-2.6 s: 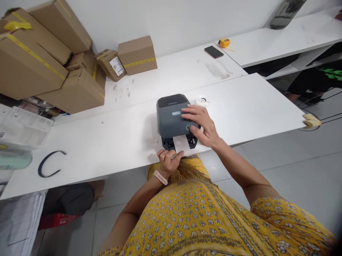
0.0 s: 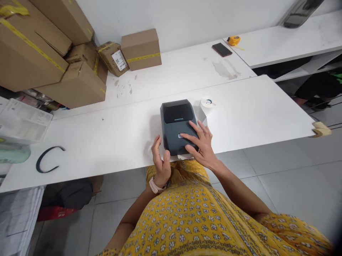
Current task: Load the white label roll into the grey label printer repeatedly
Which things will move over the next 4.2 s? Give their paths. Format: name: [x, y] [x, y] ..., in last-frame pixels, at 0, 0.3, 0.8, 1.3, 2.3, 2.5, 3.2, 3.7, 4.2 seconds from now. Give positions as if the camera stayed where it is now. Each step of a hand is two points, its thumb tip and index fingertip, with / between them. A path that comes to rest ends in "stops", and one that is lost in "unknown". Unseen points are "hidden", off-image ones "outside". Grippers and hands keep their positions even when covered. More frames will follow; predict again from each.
grey label printer: [179, 127] [182, 127] [177, 114] stops
small white label roll: hidden hidden [178, 129] [178, 128] [222, 122] stops
large white label roll: [207, 105] [207, 105] [207, 105] [207, 105] [207, 105] [207, 105] [206, 100] [176, 122] [176, 123]
left hand: [166, 151]/[161, 139] [164, 147]/[158, 131] [169, 127]/[162, 117] [170, 127]/[164, 117] [165, 129]/[167, 117] stops
right hand: [185, 146]/[182, 135] [198, 144]/[204, 118] [190, 65]/[200, 31] [178, 122]/[177, 125] [219, 123]/[220, 118] [221, 119]/[220, 107] [204, 106]/[196, 94] [176, 132]/[170, 119] [172, 132]/[171, 120]

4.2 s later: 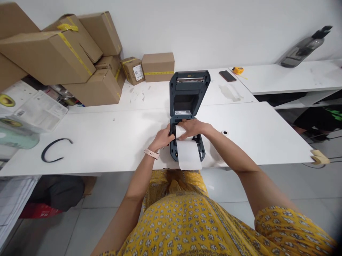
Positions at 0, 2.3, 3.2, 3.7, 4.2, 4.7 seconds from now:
grey label printer: [186, 121] [188, 133] stops
left hand: [173, 136]/[175, 126] [179, 147]/[175, 136] [188, 162]/[188, 174] [174, 162]/[177, 173] [176, 158]/[171, 142] [177, 157]/[169, 142]

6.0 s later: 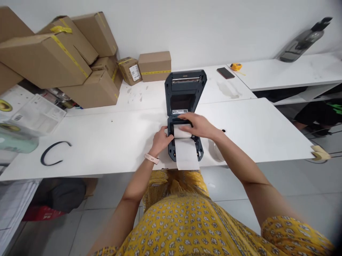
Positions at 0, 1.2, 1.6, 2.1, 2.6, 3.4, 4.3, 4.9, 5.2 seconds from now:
grey label printer: [184, 119] [182, 121] [183, 120] [183, 121] [183, 118] [183, 118] [183, 118] [184, 119] [187, 132]
small white label roll: [223, 132] [223, 132] [223, 132] [228, 130] [180, 133] [184, 134] [183, 136] [184, 135] [187, 154]
large white label roll: [183, 131] [222, 109] [213, 116] stops
left hand: [171, 136]/[169, 128] [169, 136]/[168, 127] [170, 135]/[169, 127] [169, 136]/[169, 128] [172, 136]/[168, 127] [176, 134]/[170, 126] [190, 151]/[188, 155] [187, 163]/[192, 162] [186, 169]/[192, 165]
right hand: [181, 125]/[178, 114] [217, 111]/[222, 101] [223, 121]/[224, 111] [223, 132]/[218, 125] [182, 136]/[179, 133] [181, 134]/[182, 134] [182, 137]/[180, 134] [207, 66]/[191, 73] [202, 139]/[192, 131]

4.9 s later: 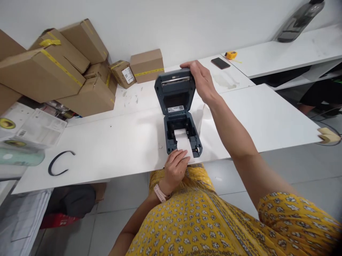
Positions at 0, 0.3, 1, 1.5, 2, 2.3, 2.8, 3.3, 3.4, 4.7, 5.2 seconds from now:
grey label printer: [179, 117] [181, 130] [182, 132] [181, 132] [182, 134] [182, 134] [181, 133] [182, 131] [182, 129] [179, 117] [179, 117]
small white label roll: [180, 133] [185, 152] hidden hidden hidden hidden hidden hidden [182, 141] [181, 135] [207, 123]
left hand: [186, 161]/[191, 159] [186, 166]/[191, 162] [174, 154]/[164, 142] [178, 147]/[170, 134] [188, 161]/[192, 168] [190, 159]/[192, 169] [187, 161]/[189, 171] [159, 148]/[160, 138] [158, 139]/[158, 130] [172, 135]/[164, 119] unknown
right hand: [192, 60]/[179, 69] [196, 135]/[186, 128] [194, 144]/[200, 128] [194, 144]/[199, 129] [197, 155]/[196, 138] [196, 154]/[196, 139] [186, 148]/[182, 141] [202, 146]/[206, 128] [202, 140]/[210, 118] [179, 134]/[179, 134] [208, 128]/[200, 123]

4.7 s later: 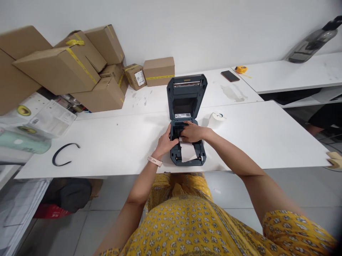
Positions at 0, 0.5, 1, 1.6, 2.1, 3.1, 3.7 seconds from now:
small white label roll: [185, 141] [214, 133] [223, 139] stops
large white label roll: [216, 121] [216, 121] [216, 121] [218, 120] [208, 122] [184, 135] [185, 135]
right hand: [183, 140]/[183, 140] [215, 138]/[207, 132] [222, 142]/[219, 136] [216, 124]/[216, 113] [215, 132]/[195, 120] [178, 143]/[176, 128] [204, 76]/[198, 76]

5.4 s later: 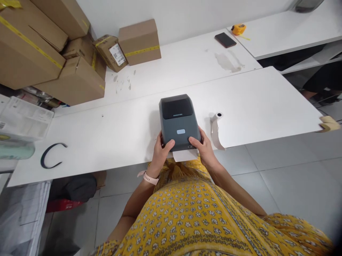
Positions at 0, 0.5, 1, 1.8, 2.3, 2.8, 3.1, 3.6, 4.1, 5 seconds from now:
grey label printer: [179, 122] [180, 124] [180, 124] [180, 124] [179, 123] [175, 108] [175, 103] [178, 105] [177, 103] [176, 108]
large white label roll: hidden hidden hidden hidden hidden [177, 119] [177, 119] [177, 119] [177, 117] [205, 106]
left hand: [173, 140]/[167, 127] [169, 151]/[162, 144] [182, 155]/[180, 164] [155, 141]/[157, 130] [163, 141]/[159, 127] [159, 122]/[157, 116] [166, 123]/[157, 115] [166, 126]/[163, 115] [164, 127]/[166, 117] [164, 126]/[165, 115]
right hand: [190, 138]/[194, 123] [192, 141]/[198, 123] [197, 141]/[194, 126] [204, 138]/[202, 119] [198, 140]/[200, 122] [188, 62]/[199, 21] [187, 38]/[186, 21] [172, 112]/[169, 103] [176, 128]/[164, 111] [208, 115]/[197, 101]

